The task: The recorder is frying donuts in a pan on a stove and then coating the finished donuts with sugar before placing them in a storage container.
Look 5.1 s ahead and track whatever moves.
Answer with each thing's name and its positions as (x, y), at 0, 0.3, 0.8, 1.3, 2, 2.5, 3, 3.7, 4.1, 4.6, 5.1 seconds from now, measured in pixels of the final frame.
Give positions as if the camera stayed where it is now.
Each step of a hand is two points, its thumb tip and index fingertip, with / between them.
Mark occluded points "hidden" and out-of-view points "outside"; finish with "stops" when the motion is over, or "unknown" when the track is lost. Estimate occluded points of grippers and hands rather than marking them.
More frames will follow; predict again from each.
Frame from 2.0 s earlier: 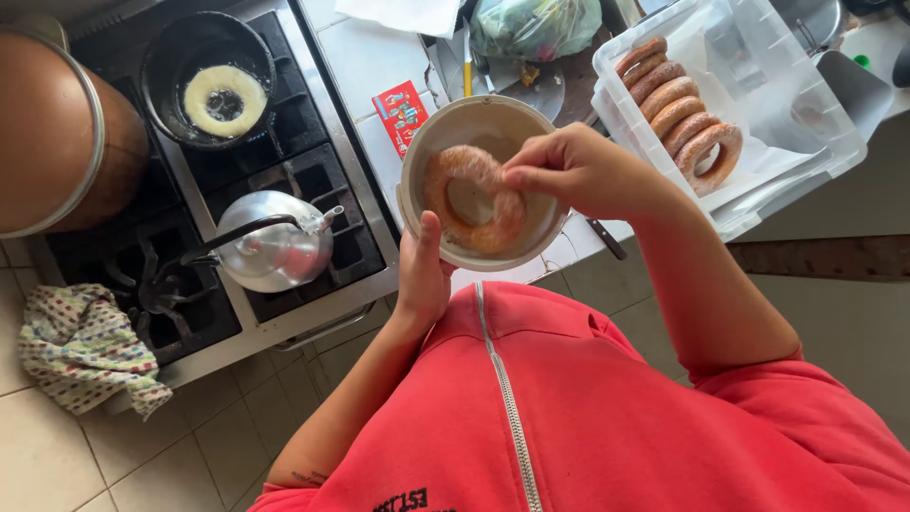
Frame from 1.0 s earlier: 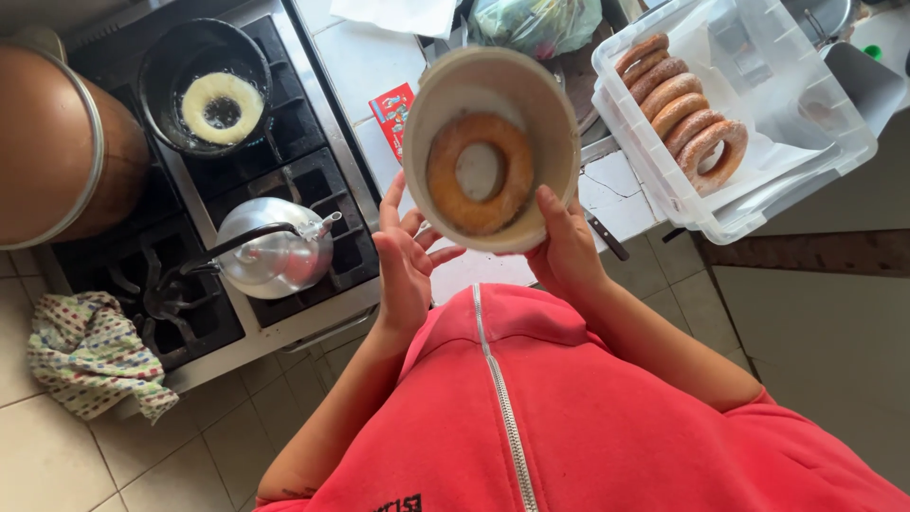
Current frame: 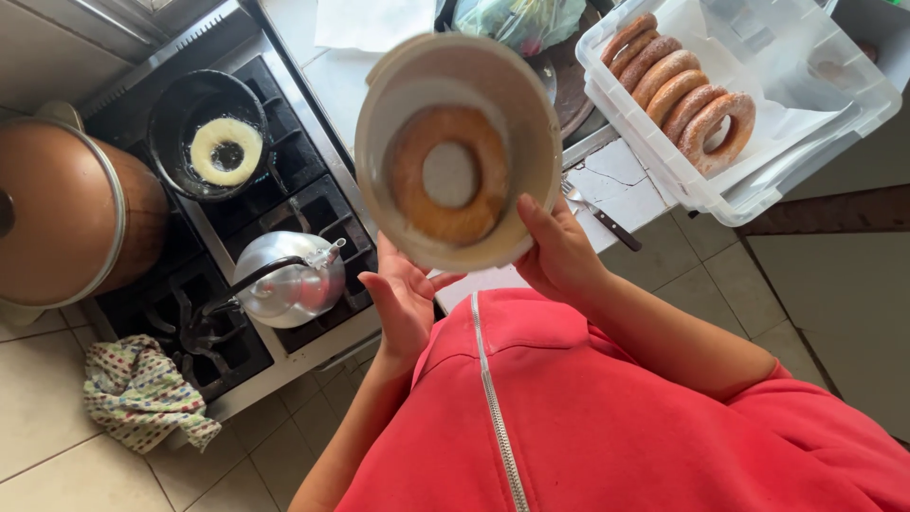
beige plastic bowl: (458, 152) (435, 176) (434, 192) (449, 200) (502, 191) (521, 193) (501, 190) (495, 155) (468, 216) (512, 191) (515, 166)
golden ring donut: (449, 174) (444, 173) (427, 196) (446, 193) (483, 215) (511, 192) (500, 180) (487, 168) (467, 206) (510, 188) (501, 184)
left hand: (358, 277)/(400, 204) (352, 280)/(398, 216) (346, 281)/(388, 216) (335, 267)/(369, 210) (391, 247)/(414, 202) (353, 248)/(400, 202) (354, 252)/(399, 207) (359, 258)/(407, 213) (306, 271)/(364, 193) (383, 268)/(408, 196) (365, 267)/(403, 203)
right hand: (529, 200)/(509, 175) (512, 208)/(501, 172) (502, 212)/(496, 169) (513, 215)/(510, 158) (580, 201)/(578, 139) (608, 208)/(598, 148) (590, 214)/(577, 163) (576, 214)/(561, 163) (551, 211)/(527, 156) (591, 200)/(584, 145) (592, 186)/(586, 143)

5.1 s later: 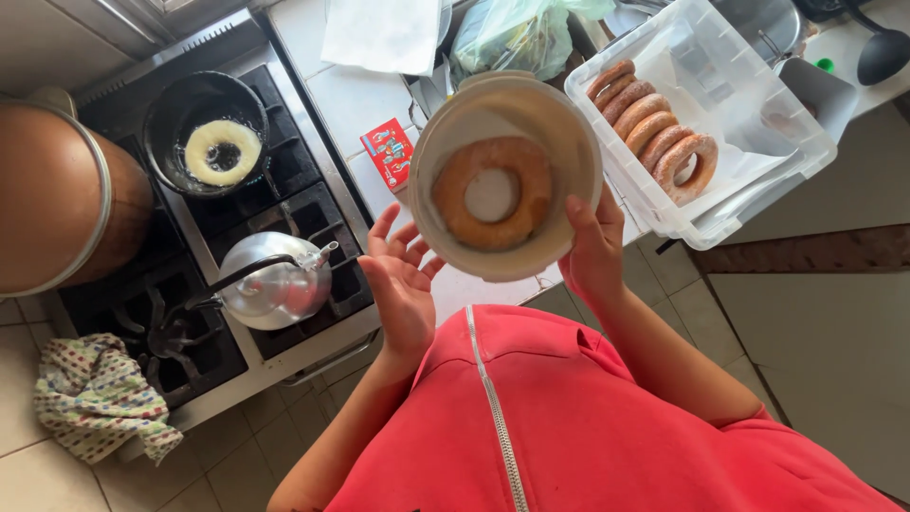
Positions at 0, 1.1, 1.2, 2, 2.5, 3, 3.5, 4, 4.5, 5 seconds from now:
beige plastic bowl: (505, 178) (482, 200) (483, 199) (479, 206) (502, 207) (502, 248) (461, 281) (476, 208) (487, 168) (457, 196)
golden ring donut: (491, 193) (474, 211) (477, 207) (515, 192) (482, 209) (505, 259) (457, 281) (471, 218) (474, 185) (452, 208)
left hand: (357, 260)/(394, 204) (437, 264)/(444, 243) (450, 266)/(449, 244) (423, 258)/(446, 235) (428, 253)/(458, 232) (411, 234)/(452, 227) (408, 184)/(439, 202) (369, 267)/(407, 193) (400, 281)/(408, 191) (441, 258)/(420, 220)
right hand: (576, 200)/(571, 161) (444, 254)/(486, 239) (436, 247)/(476, 237) (570, 194)/(551, 196) (514, 262)/(525, 244) (521, 228)/(527, 214) (517, 234)/(532, 149) (557, 190)/(531, 167) (562, 182)/(535, 161) (452, 229)/(476, 214)

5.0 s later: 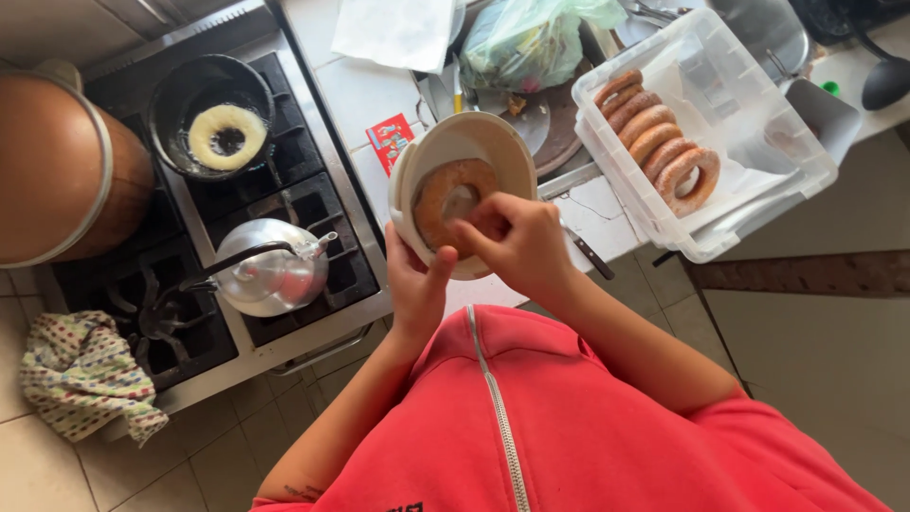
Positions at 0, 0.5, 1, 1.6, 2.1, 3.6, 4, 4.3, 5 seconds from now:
beige plastic bowl: (464, 195) (478, 198) (477, 220) (483, 241) (553, 239) (606, 239) (621, 236) (583, 235) (678, 171)
golden ring donut: (458, 206) (480, 202) (524, 223) (706, 191) (682, 211) (686, 205) (684, 213) stops
left hand: (445, 253)/(425, 217) (468, 273)/(436, 223) (417, 254)/(440, 223) (447, 262)/(456, 237) (545, 275)/(521, 247) (615, 277)/(577, 254) (607, 269)/(597, 245) (576, 276)/(551, 250) (656, 193)/(629, 178)
right hand: (457, 226)/(480, 213) (451, 222)/(468, 223) (590, 229)/(556, 233) (753, 192)/(732, 189) (722, 195)/(707, 200) (732, 217)/(738, 212) (732, 158)/(707, 151) (710, 168)/(706, 140) (778, 139)/(720, 99)

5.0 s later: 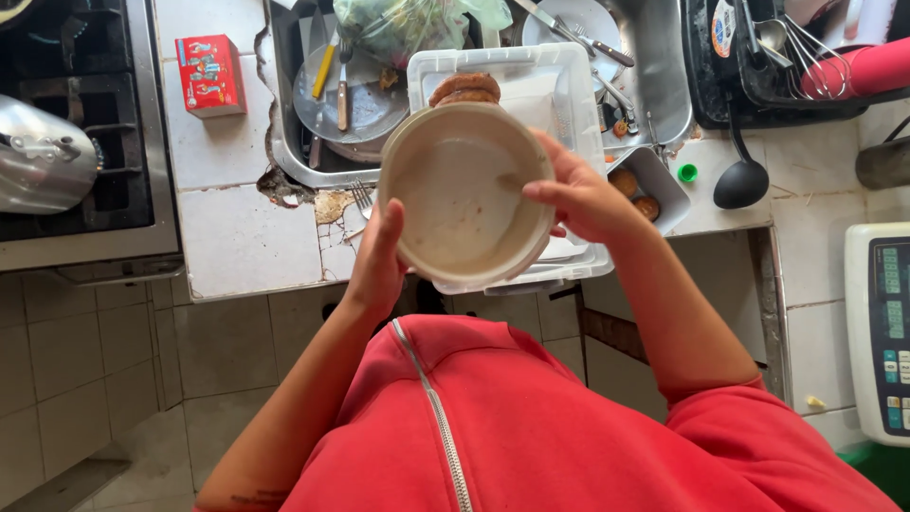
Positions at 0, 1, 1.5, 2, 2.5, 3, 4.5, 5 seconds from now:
beige plastic bowl: (466, 193) (245, 232) (230, 232) stops
ring donut, pale on one side: (6, 4) (6, 4) (6, 4) (6, 4) (6, 4) outside outside outside
dark-handled metal fork: (367, 213) (367, 213) (367, 213) (374, 256) (198, 53) outside outside outside
left hand: (388, 206)/(412, 183) (183, 242)/(170, 244) (143, 221)/(142, 147) outside outside outside outside outside
right hand: (529, 190)/(511, 130) (265, 218)/(258, 184) (58, 257)/(90, 167) (373, 274)/(393, 270) (174, 85)/(187, 66) outside outside (98, 11)/outside

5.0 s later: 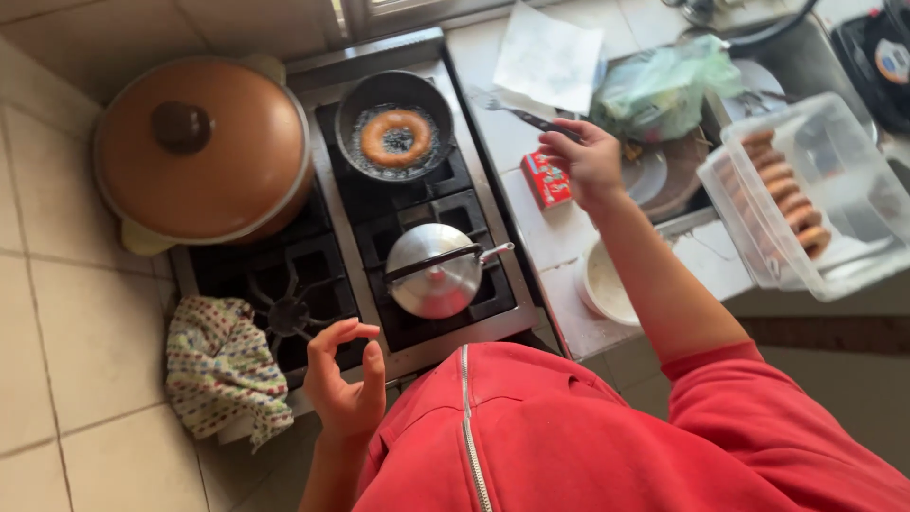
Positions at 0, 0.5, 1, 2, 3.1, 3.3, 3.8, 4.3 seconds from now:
dark-handled metal fork: (526, 117) (707, 260) (728, 277) stops
left hand: (373, 344)/(351, 323) (464, 352)/(450, 330) (658, 348)/(654, 319) (566, 354)/(473, 275) (542, 404)/(530, 361) (540, 409)/(528, 364) (538, 421)/(525, 376) (532, 423)/(520, 383)
right hand: (553, 134)/(554, 122) (716, 275)/(722, 270) (707, 302)/(739, 288) (534, 418)/(525, 326) (469, 374)/(468, 377) (462, 374)/(462, 382) (459, 389)/(457, 388) (448, 397)/(447, 390)

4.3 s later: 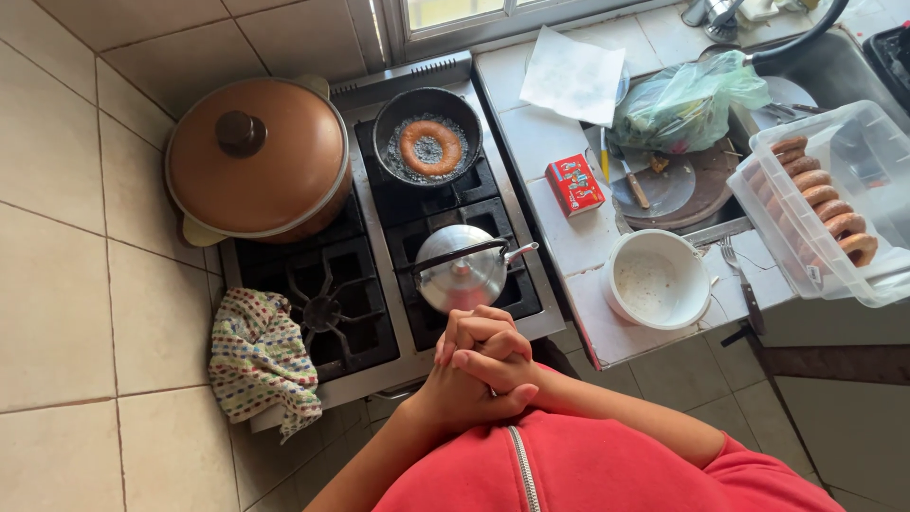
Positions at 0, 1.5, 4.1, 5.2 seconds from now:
left hand: (532, 392)/(522, 354) (495, 350)/(473, 318) unknown
right hand: (451, 362)/(451, 360) (514, 305)/(508, 283) (488, 320)/(533, 341) (460, 362)/(442, 328)

